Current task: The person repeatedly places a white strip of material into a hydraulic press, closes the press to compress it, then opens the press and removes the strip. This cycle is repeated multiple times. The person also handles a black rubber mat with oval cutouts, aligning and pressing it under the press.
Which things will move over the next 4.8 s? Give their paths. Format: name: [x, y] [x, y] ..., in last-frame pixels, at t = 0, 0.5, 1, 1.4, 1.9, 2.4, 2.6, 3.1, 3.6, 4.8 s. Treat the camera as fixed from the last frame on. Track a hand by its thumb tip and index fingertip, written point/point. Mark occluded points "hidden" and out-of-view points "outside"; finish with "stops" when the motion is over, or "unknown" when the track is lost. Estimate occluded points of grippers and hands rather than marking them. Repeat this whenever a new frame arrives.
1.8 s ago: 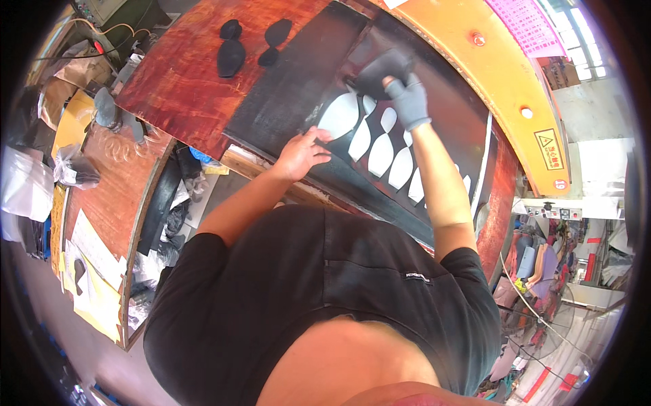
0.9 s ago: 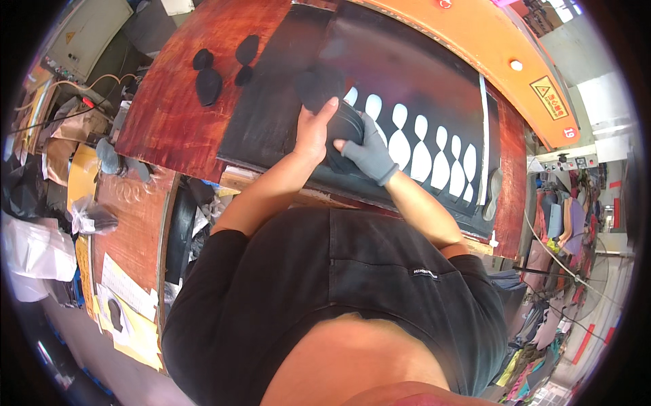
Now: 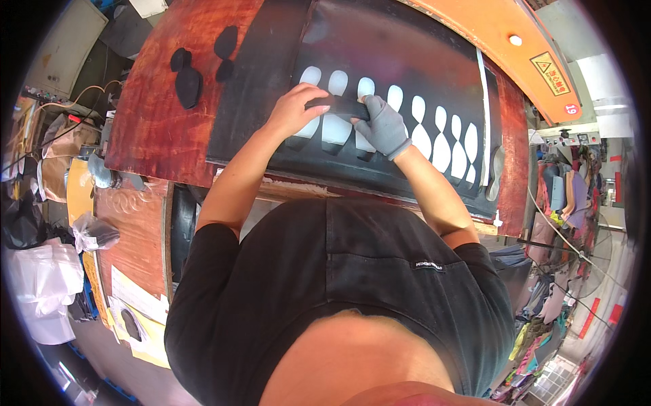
stack of black sole cutouts: [338, 106] [340, 109] [335, 110] [330, 112] [332, 110] [331, 104] [331, 104] [338, 113] [334, 120] [213, 45]
black rubber sheet with cutouts: [392, 86] [392, 86] [392, 86] [392, 86] [392, 86] [392, 86] [392, 86] hidden hidden [422, 85]
left hand: [328, 108]/[328, 93] [324, 124]/[324, 110] [324, 131]/[324, 117] [323, 125]/[321, 113] [322, 122]/[327, 112] [316, 92]/[321, 85] [310, 95]/[318, 88] [323, 125]/[320, 84] [320, 136]/[320, 104] [286, 93]/[273, 85]
right hand: [355, 119]/[362, 99] [354, 118]/[361, 92] [356, 121]/[359, 100] [357, 127]/[355, 114] [354, 123]/[354, 107] [354, 119]/[355, 104] [355, 116]/[357, 101] [354, 126]/[352, 101] [341, 129]/[325, 107] [468, 158]/[479, 159]

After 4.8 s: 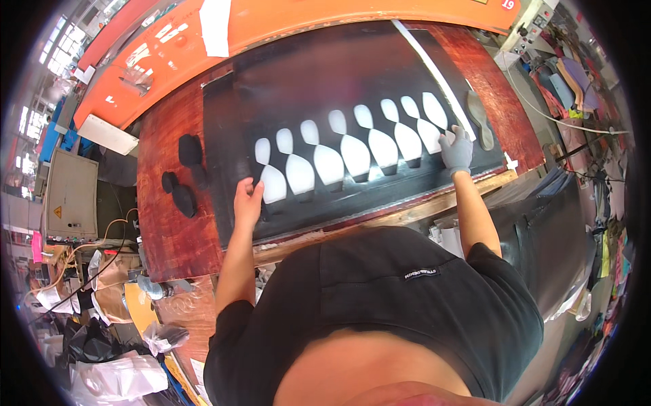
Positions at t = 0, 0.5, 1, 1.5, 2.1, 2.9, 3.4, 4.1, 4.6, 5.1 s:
black rubber sheet with cutouts: [344, 114] [363, 124] [380, 158] [383, 148] [379, 163] [376, 164] [379, 158] [382, 154] [378, 149] [350, 151]
sole-shaped metal cutting die: [479, 118] [479, 118] [479, 118] [479, 118] [479, 118] [479, 118] [479, 118] [485, 121] [488, 116] [349, 120]
left hand: [256, 182]/[246, 179] [275, 202]/[278, 205] [290, 216]/[289, 217] [275, 177]/[279, 185] [277, 186]/[279, 196] [288, 192]/[272, 192] [286, 188]/[274, 191] [279, 196]/[283, 203] [279, 177]/[274, 185] [276, 188]/[266, 180]
right hand: [441, 137]/[453, 129] [471, 144]/[469, 148] [487, 164]/[482, 167] [464, 116]/[460, 120] [470, 125]/[471, 129] [462, 139]/[465, 123] [467, 137]/[470, 122] [486, 127]/[500, 117] [485, 115]/[492, 108] [346, 131]/[352, 100]

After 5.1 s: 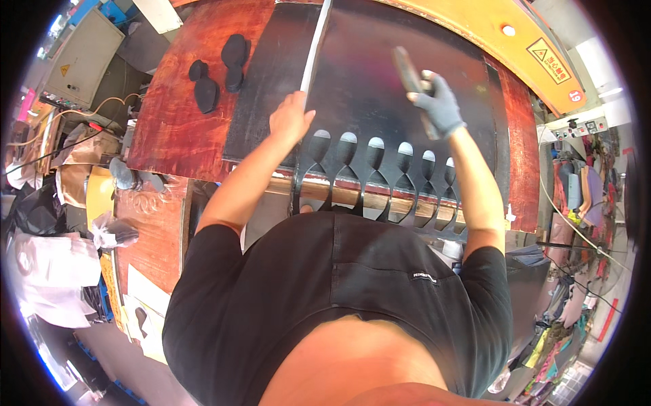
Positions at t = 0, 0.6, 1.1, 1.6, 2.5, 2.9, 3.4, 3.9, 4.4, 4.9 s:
sole-shaped metal cutting die: [415, 89] [342, 86] [347, 88] [327, 82] [313, 77] [314, 83] [309, 86] [311, 78] stops
red wooden sliding press table: [341, 96] [341, 96] [341, 96] [341, 96] [341, 96] [341, 96] [341, 96] [341, 96] [337, 104] [402, 99]
left hand: [311, 114]/[305, 101] [307, 122]/[308, 109] [307, 122]/[303, 108] [309, 123]/[310, 109] [306, 113]/[307, 100] [308, 121]/[309, 109] [308, 124]/[309, 110] [293, 154]/[289, 134] [274, 161]/[275, 156] [338, 107]/[334, 108]
right hand: [411, 95]/[425, 75] [347, 96]/[361, 73] [375, 88]/[368, 78] [345, 80]/[342, 67] [308, 90]/[324, 77] [310, 97]/[329, 78] [309, 98]/[325, 85] [409, 131]/[427, 120] [457, 181]/[469, 180] [479, 156]/[485, 156]

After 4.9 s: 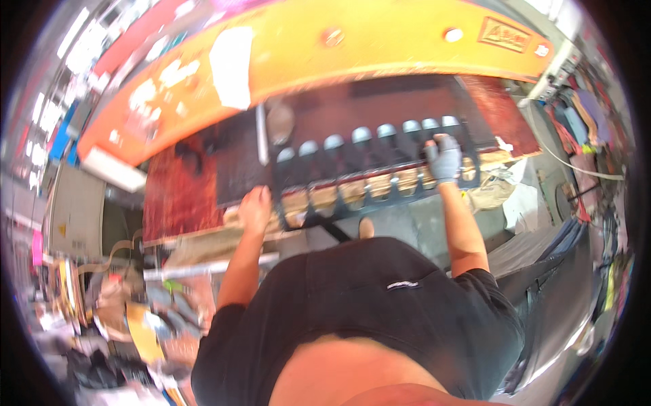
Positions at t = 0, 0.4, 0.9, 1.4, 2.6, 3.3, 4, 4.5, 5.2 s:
sole-shaped metal cutting die: [280, 120] hidden hidden hidden [271, 140] [290, 135] stops
red wooden sliding press table: [331, 140] [359, 147] [383, 144] [383, 144] [279, 159] [279, 159] [301, 162] [332, 170] [332, 168]
left hand: [264, 190]/[263, 193] [256, 186]/[254, 192] [254, 180]/[251, 190] [253, 184]/[250, 194] [269, 182]/[268, 174] [269, 182]/[267, 173] [264, 214]/[259, 226] [255, 202]/[251, 212] [243, 185]/[239, 194]
right hand: [428, 144]/[435, 139] [470, 74]/[464, 77] [457, 121]/[458, 124] [460, 125]/[461, 131] [264, 147]/[271, 129] [284, 142]/[290, 121] [384, 159]/[389, 150] [451, 72]/[448, 79] [443, 125]/[446, 129]

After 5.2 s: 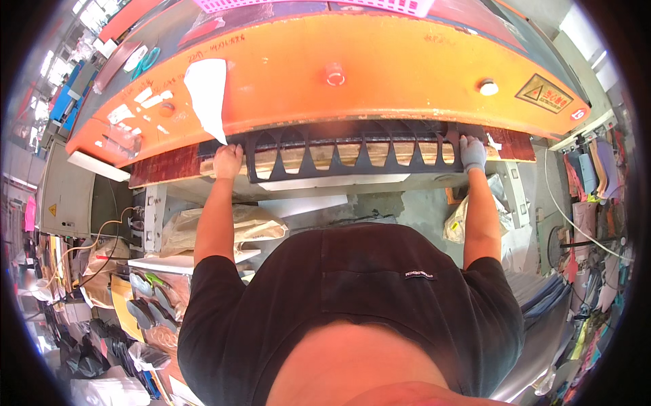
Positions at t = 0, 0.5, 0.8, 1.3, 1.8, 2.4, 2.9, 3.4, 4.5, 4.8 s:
sole-shaped metal cutting die: [299, 99] [299, 99] [299, 99] [306, 107] [329, 101] [325, 97] [300, 96] stops
red wooden sliding press table: [334, 147] [323, 151] [316, 137] [315, 137] [315, 137] [315, 137] [322, 140] [337, 154] [330, 147] [307, 153]
left hand: [239, 144]/[234, 153] [245, 179]/[240, 186] [250, 185]/[246, 192] [289, 163]/[287, 151] [284, 161]/[284, 148] [282, 158]/[279, 142] [261, 202]/[256, 209] [238, 179]/[235, 186] [245, 167]/[234, 177] [230, 210]/[220, 222]
right hand: [462, 134]/[465, 140] [477, 167]/[479, 170] [468, 142]/[476, 137] [300, 120]/[306, 101] [324, 121]/[332, 95] [320, 118]/[330, 92] [384, 141]/[393, 126] [473, 79]/[471, 81] [461, 150]/[464, 156] [479, 183]/[481, 190]

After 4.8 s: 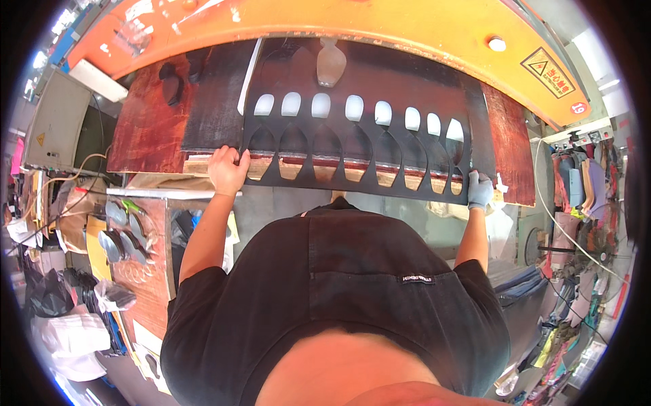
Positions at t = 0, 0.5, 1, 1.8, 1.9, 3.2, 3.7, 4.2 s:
sole-shaped metal cutting die: [330, 61] [330, 61] [335, 52] [359, 68] [360, 74] [360, 74] [360, 74] [368, 76]
red wooden sliding press table: [325, 112] [316, 91] [316, 91] [316, 91] [316, 91] [343, 114] [336, 125] [339, 118]
left hand: [245, 152]/[233, 163] [256, 117]/[250, 102] [311, 93]/[312, 79] [311, 91]/[310, 76] [306, 91]/[305, 75] [257, 132]/[251, 135] [262, 147]/[252, 145] [266, 158]/[259, 152]
right hand: [471, 170]/[471, 177] [463, 138]/[468, 136] [327, 56]/[339, 41] [357, 60]/[371, 50] [368, 61]/[381, 52] [439, 149]/[448, 141] [363, 98]/[380, 77] [370, 102]/[386, 83]

